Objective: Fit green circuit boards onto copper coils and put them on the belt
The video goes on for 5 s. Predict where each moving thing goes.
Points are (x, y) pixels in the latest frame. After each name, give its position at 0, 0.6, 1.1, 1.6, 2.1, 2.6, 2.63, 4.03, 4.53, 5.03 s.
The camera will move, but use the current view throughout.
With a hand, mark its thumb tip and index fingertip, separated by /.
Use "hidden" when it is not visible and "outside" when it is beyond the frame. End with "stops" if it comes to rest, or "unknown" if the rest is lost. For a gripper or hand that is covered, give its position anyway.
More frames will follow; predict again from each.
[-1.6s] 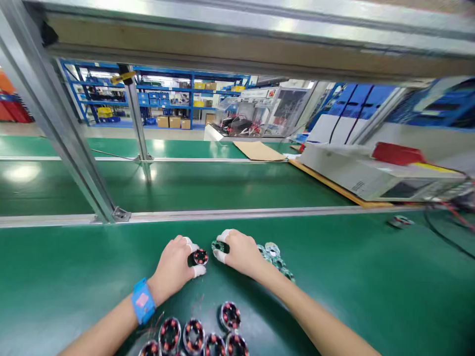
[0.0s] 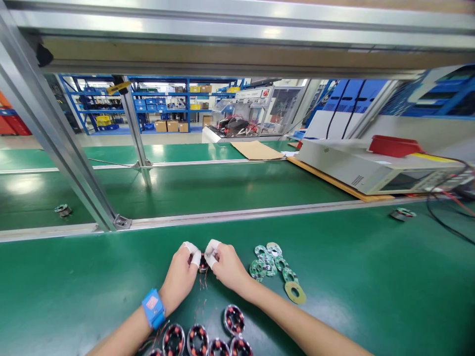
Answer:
green ring circuit board: hidden (219, 254) (205, 258) (202, 262) (204, 262) (203, 262) (203, 262) (204, 262) (205, 264) (203, 260)
left hand: (196, 254)/(199, 262) (201, 274)/(203, 258) (202, 273)/(199, 265) (202, 272)/(199, 266) (204, 273)/(199, 265) stops
right hand: (211, 259)/(206, 262) (220, 265)/(213, 249) (204, 267)/(199, 251) (200, 271)/(196, 257) (203, 269)/(197, 255) (202, 265)/(197, 254) (202, 266)/(197, 253) (206, 271)/(203, 266) (205, 272)/(205, 266) (205, 272)/(200, 257)

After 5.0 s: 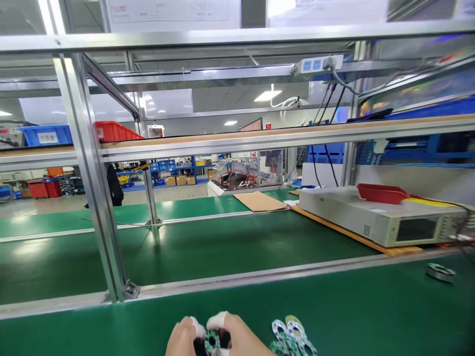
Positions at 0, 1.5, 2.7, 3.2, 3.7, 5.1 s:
copper coil in black ring: hidden (210, 351) (213, 345) (210, 350) (212, 349) (159, 267)
green ring circuit board: (212, 341) (210, 345) (213, 339) (210, 342) (212, 343) (159, 263)
right hand: outside/(207, 336) outside/(203, 335) outside/(205, 333) outside (220, 334)/(219, 338) outside

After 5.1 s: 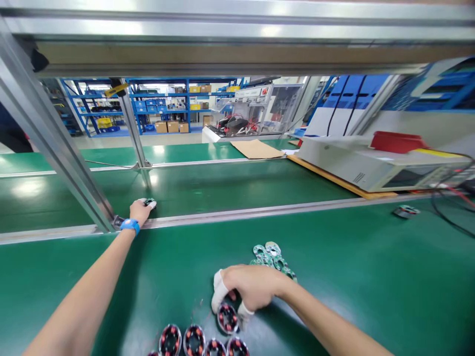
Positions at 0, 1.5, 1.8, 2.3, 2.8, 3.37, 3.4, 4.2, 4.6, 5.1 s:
copper coil in black ring: (149, 205) (51, 207) stops
green ring circuit board: (149, 202) (48, 205) stops
copper coil in black ring: (228, 317) (194, 257) (193, 258) (194, 258) (194, 263) (194, 267) (194, 267) (196, 266) (194, 265) (190, 266)
green ring circuit board: hidden hidden (256, 247) (213, 238) (217, 241) (221, 245) (221, 245) (221, 245) (223, 245) (191, 261)
left hand: (158, 201)/(153, 197) (193, 268)/(199, 248) (183, 267)/(195, 245) (195, 260)/(193, 257) (192, 260)/(192, 266) (185, 263)/(190, 273) (185, 263)/(190, 273) (199, 273)/(196, 249) (201, 282)/(192, 261) (202, 269)/(186, 265)
right hand: (240, 309)/(213, 312) (259, 240)/(258, 237) (261, 244)/(255, 246) (204, 241)/(201, 244) (195, 253)/(191, 256) (199, 258)/(196, 262) (199, 257)/(195, 262) (225, 252)/(209, 234) (227, 250)/(216, 241) (195, 271)/(185, 257)

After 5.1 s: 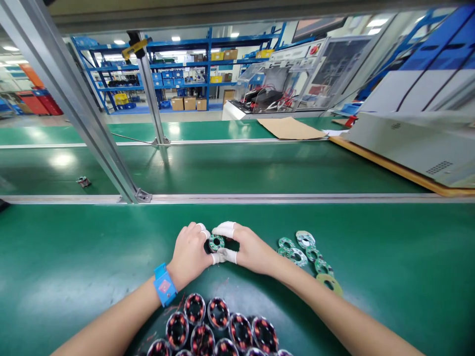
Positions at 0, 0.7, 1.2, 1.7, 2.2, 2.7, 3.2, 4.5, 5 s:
left hand: (226, 251)/(208, 245) (224, 254)/(210, 245) (223, 253)/(211, 249) (224, 252)/(213, 248) (224, 251)/(213, 248) (224, 252)/(213, 248) (224, 251)/(213, 248) (221, 251)/(213, 247) (215, 253)/(212, 249)
right hand: (219, 252)/(210, 237) (220, 248)/(211, 236) (220, 248)/(213, 235) (221, 248)/(213, 236) (219, 249)/(215, 234) (221, 250)/(214, 238) (222, 252)/(215, 238) (219, 255)/(213, 247) (219, 255)/(216, 245)

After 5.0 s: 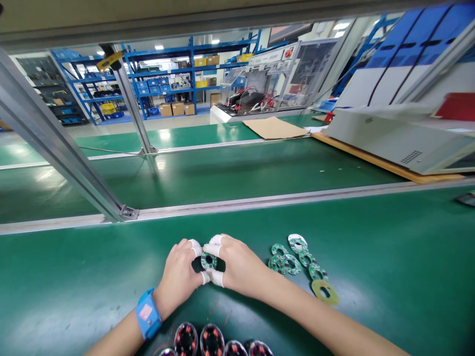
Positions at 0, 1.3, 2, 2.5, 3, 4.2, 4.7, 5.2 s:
copper coil in black ring: (209, 264) (208, 265) (202, 272) (202, 271) (179, 292) (212, 307) (168, 198) (144, 211)
green ring circuit board: (209, 261) (208, 262) (200, 270) (200, 270) hidden (211, 317) (168, 195) (141, 209)
copper coil in black ring: (212, 340) (212, 340) (212, 340) (212, 340) (212, 340) (212, 340) (224, 303) (209, 267)
left hand: (206, 269)/(203, 265) (213, 267)/(205, 263) (199, 268)/(207, 252) (206, 272)/(209, 282) (208, 266)/(213, 250) (219, 271)/(216, 261) (181, 200)/(177, 197) (189, 235)/(190, 230)
right hand: (209, 271)/(205, 261) (212, 268)/(209, 262) (219, 270)/(207, 248) (216, 270)/(206, 252) (221, 245)/(213, 246) (222, 253)/(220, 257) (225, 330)/(201, 324) (212, 286)/(203, 269)

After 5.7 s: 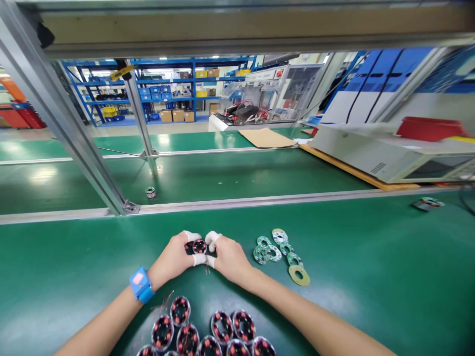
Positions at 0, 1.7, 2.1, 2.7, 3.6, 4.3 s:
green ring circuit board: (263, 241) hidden hidden (267, 243) (207, 233) (213, 230)

